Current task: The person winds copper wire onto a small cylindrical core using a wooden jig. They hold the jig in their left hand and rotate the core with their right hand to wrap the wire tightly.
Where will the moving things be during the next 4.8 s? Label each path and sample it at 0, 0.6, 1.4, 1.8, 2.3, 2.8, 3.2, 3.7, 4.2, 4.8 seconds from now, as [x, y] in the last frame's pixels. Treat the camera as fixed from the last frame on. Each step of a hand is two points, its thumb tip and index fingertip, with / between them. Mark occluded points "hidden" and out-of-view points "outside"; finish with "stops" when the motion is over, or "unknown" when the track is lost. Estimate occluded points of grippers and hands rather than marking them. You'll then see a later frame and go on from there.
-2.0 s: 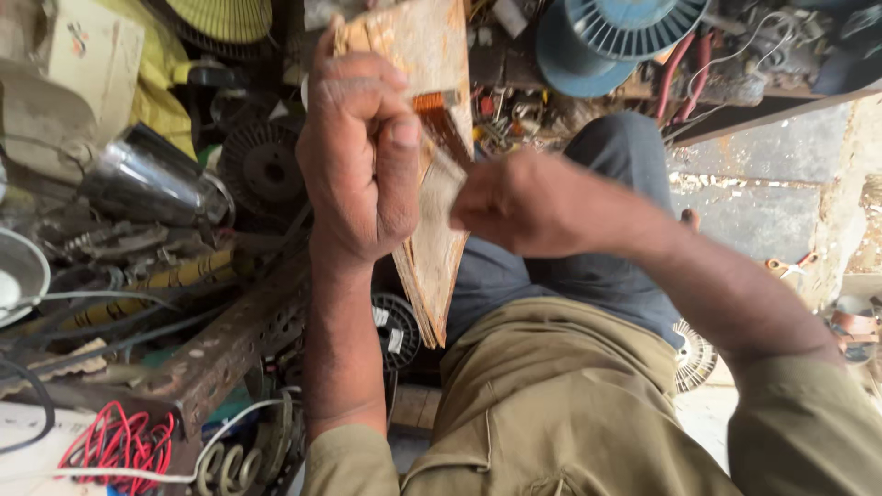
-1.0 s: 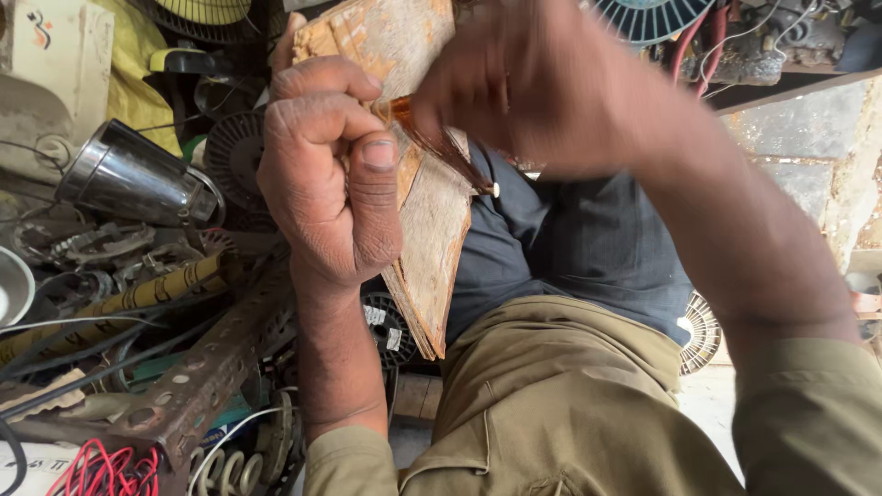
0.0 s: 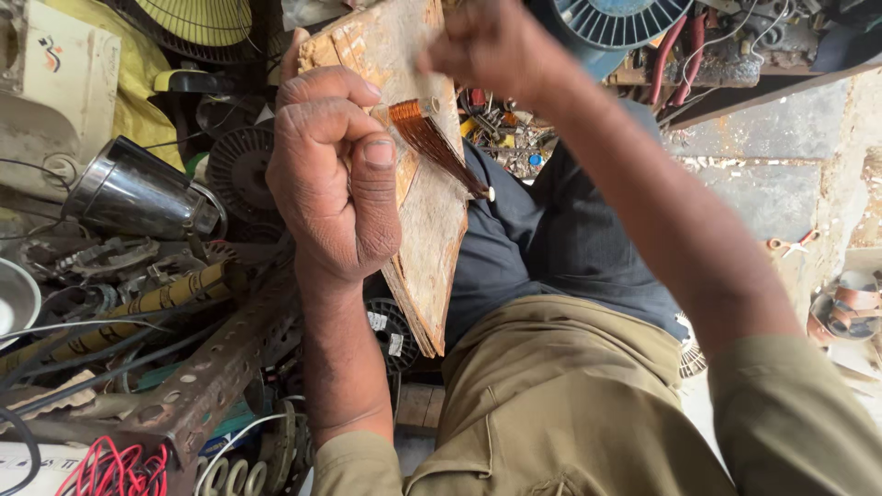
copper wire coil: [434, 143] [422, 123] [429, 149] [440, 152] [435, 139] [438, 152] [440, 143] [430, 146] [439, 136] [431, 139]
left hand: [379, 144]/[365, 129] [391, 139]/[382, 125] [369, 143]/[357, 125] [401, 143]/[391, 136] [375, 141]/[367, 126] [396, 151]/[390, 148] [392, 144]/[385, 133] [365, 143]/[354, 128] [385, 132]/[375, 121] [370, 131]/[357, 118]
right hand: [426, 79]/[446, 84] [469, 179]/[465, 176] [488, 201]/[496, 195] [458, 110]/[463, 109] [489, 223]/[489, 214] [452, 115]/[474, 119] [502, 190]/[508, 198] [510, 156]/[510, 157] [486, 250]/[481, 246] [491, 200]/[491, 193]

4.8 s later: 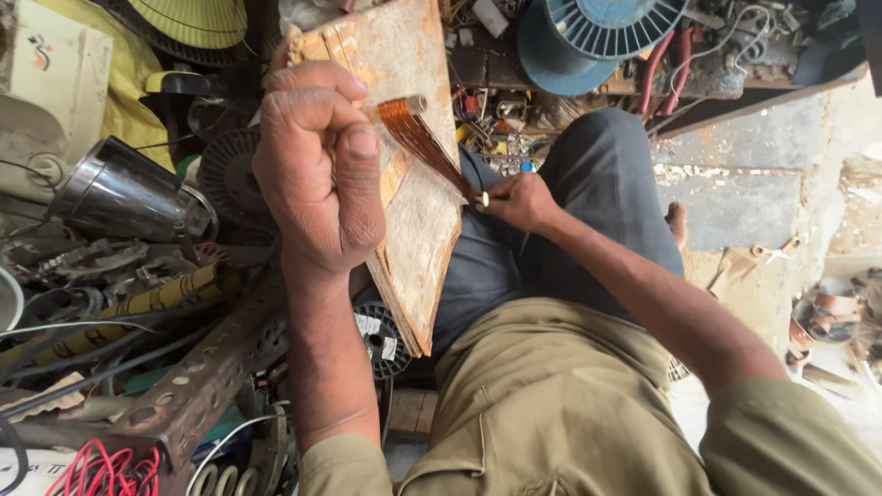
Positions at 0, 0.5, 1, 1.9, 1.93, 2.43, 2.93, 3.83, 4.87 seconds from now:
wooden winding jig with pegs: [407, 176] [427, 183] [417, 185] [425, 181] [425, 181] [414, 178] [423, 185] [414, 184] [435, 195]
copper wire coil: [423, 143] [439, 149] [432, 153] [436, 148] [434, 144] [431, 146] [443, 144] [436, 137] [446, 153]
left hand: [364, 129]/[351, 117] [386, 145]/[373, 134] [388, 137]/[376, 123] [389, 136]/[378, 130] [392, 140]/[381, 133] [385, 136]/[380, 129] [405, 133]/[394, 127] [387, 117]/[379, 110] [415, 141]/[402, 132]
right hand: [482, 205]/[482, 199] [427, 74]/[428, 78] [472, 258]/[472, 253] [467, 255]/[473, 251] [465, 244]/[471, 240] [434, 111]/[440, 112] outside [475, 245]/[472, 240] unknown

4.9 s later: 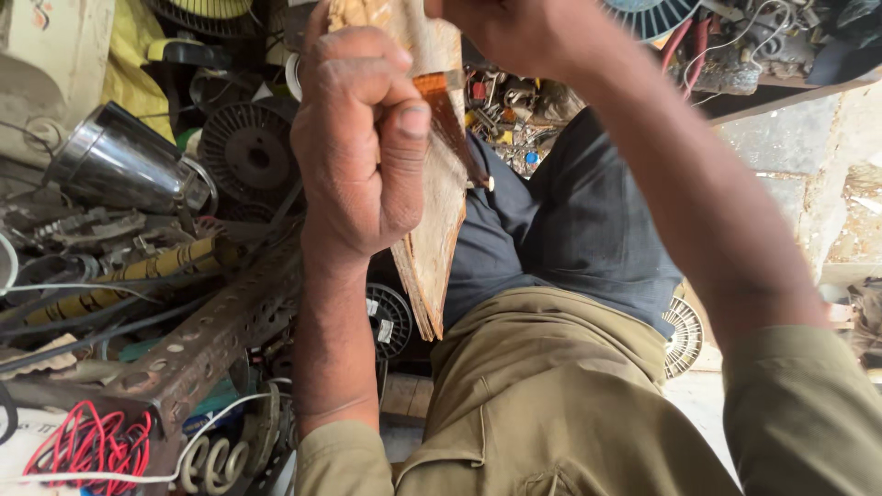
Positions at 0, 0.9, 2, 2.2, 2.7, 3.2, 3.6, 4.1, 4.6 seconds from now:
wooden winding jig with pegs: [434, 165] [427, 158] [412, 152] [425, 152] [410, 157] [432, 168] [401, 149] [423, 159] [426, 149]
copper wire coil: [448, 121] [438, 130] [437, 120] [440, 112] [433, 128] [446, 128] [429, 117] [439, 123] [435, 102]
left hand: [417, 107]/[404, 97] [397, 104]/[388, 96] [382, 106]/[374, 96] [400, 98]/[390, 91] [375, 105]/[369, 94] [404, 111]/[394, 103] [372, 101]/[363, 88] [398, 105]/[390, 95] [400, 97]/[392, 91]

